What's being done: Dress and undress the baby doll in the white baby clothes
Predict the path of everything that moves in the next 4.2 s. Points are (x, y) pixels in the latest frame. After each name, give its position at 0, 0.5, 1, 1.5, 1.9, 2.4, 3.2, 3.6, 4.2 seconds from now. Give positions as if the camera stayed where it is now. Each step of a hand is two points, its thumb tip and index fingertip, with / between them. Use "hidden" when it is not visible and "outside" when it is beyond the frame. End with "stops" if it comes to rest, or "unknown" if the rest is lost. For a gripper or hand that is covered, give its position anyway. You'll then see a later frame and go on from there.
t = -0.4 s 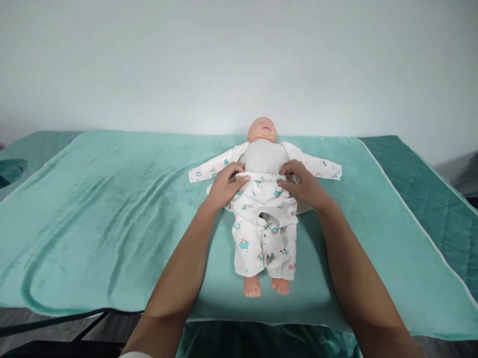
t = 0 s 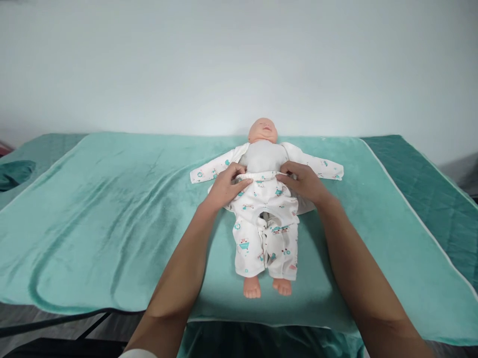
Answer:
white printed baby pants: (266, 223) (266, 217) (265, 216) (266, 207) stops
white printed baby shirt: (265, 164) (265, 164) (265, 164) (265, 164) (265, 164) (265, 164) (234, 163) (227, 173) (225, 166)
left hand: (251, 180)/(243, 177) (251, 178)/(240, 175) (247, 162)/(239, 167) (248, 150)/(243, 153) (243, 149)/(240, 152) (242, 156)/(249, 146) (230, 175)/(223, 174) (207, 174)/(205, 176) (236, 182)/(238, 178)
right hand: (277, 175)/(286, 180) (276, 158)/(282, 164) (273, 158)/(274, 164) (271, 146)/(277, 151) (273, 145)/(278, 150) (276, 150)/(269, 149) (291, 170)/(283, 162) (290, 170)/(285, 162) (288, 172)/(286, 173)

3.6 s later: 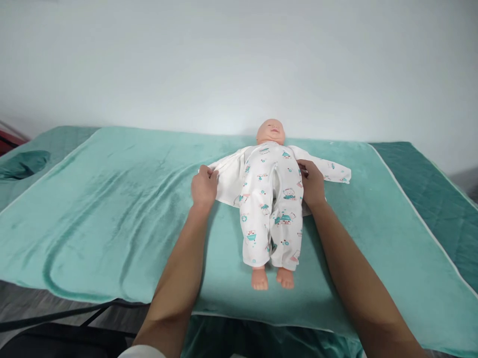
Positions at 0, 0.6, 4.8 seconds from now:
left hand: (215, 172)/(213, 174) (244, 181)/(246, 177) unknown
right hand: (298, 172)/(293, 164) (296, 173)/(293, 175) (291, 166)/(281, 167)

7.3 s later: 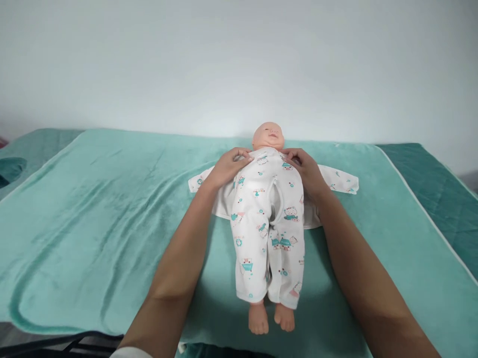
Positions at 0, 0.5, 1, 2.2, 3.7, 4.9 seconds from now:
left hand: (253, 158)/(250, 160) (248, 152)/(243, 156) (247, 152)/(243, 156) (235, 194)/(242, 185) (241, 197)/(246, 185) (238, 199)/(236, 213)
right hand: (283, 159)/(288, 162) (280, 156)/(285, 166) (283, 152)/(286, 156) (271, 304)/(264, 295) (301, 326)/(296, 334) (302, 217)/(295, 216)

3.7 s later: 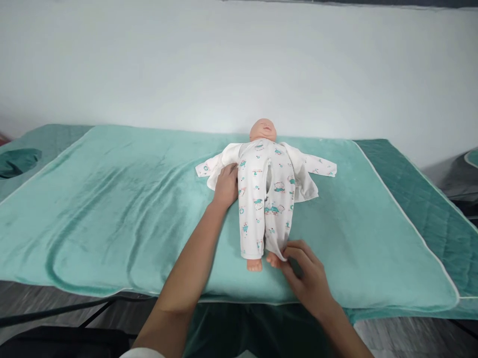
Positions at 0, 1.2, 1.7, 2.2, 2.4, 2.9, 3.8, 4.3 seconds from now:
left hand: (241, 178)/(245, 169) (239, 177)/(237, 189) (252, 202)/(256, 192) (255, 202)/(252, 197) (240, 206)/(242, 213) unknown
right hand: (289, 260)/(284, 262) (291, 191)/(285, 192) (274, 200)/(269, 189) (275, 202)/(269, 197) (280, 204)/(276, 199) (290, 211)/(289, 220) (297, 197)/(294, 205) (308, 193)/(304, 195)

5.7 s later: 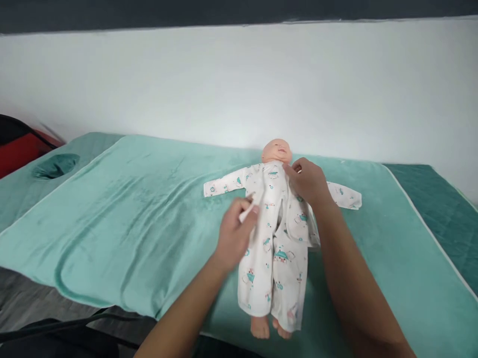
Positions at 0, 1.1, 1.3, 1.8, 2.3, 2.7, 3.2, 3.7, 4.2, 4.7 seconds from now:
left hand: (253, 207)/(248, 218) (269, 162)/(265, 162) (273, 164)/(273, 165) (280, 158)/(279, 163) (273, 167)/(273, 169) (276, 163)/(276, 165) (276, 168)/(276, 161) (277, 171)/(275, 162) (273, 171)/(277, 165) (269, 171)/(279, 167)
right hand: (286, 167)/(292, 174) (284, 166)/(282, 168) (282, 166)/(280, 168) (281, 165)/(277, 163) (281, 166)/(277, 166) (278, 168)/(277, 166) (276, 171)/(277, 168) (275, 175)/(277, 168) (279, 177)/(276, 165) (285, 171)/(280, 171)

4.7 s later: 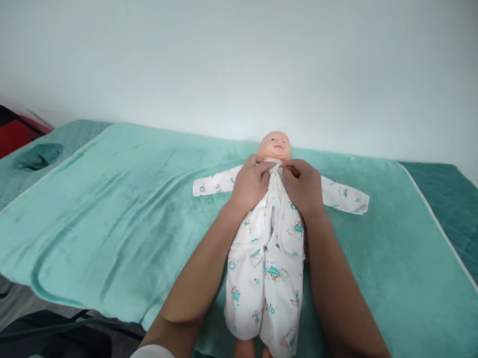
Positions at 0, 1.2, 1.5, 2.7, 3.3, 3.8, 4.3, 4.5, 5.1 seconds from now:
left hand: (267, 170)/(278, 165) (270, 184)/(272, 187) (271, 192)/(268, 194) (280, 191)/(275, 193) (282, 195)/(275, 189) (277, 192)/(274, 192) (274, 196)/(270, 203) (275, 207)/(266, 216) (272, 216)/(265, 216)
right hand: (286, 170)/(280, 171) (274, 193)/(282, 192) (281, 194)/(289, 204) (276, 200)/(278, 192) (272, 204)/(277, 194) (270, 206)/(277, 189) (274, 218)/(283, 224) (275, 219)/(287, 232) (273, 212)/(279, 230)

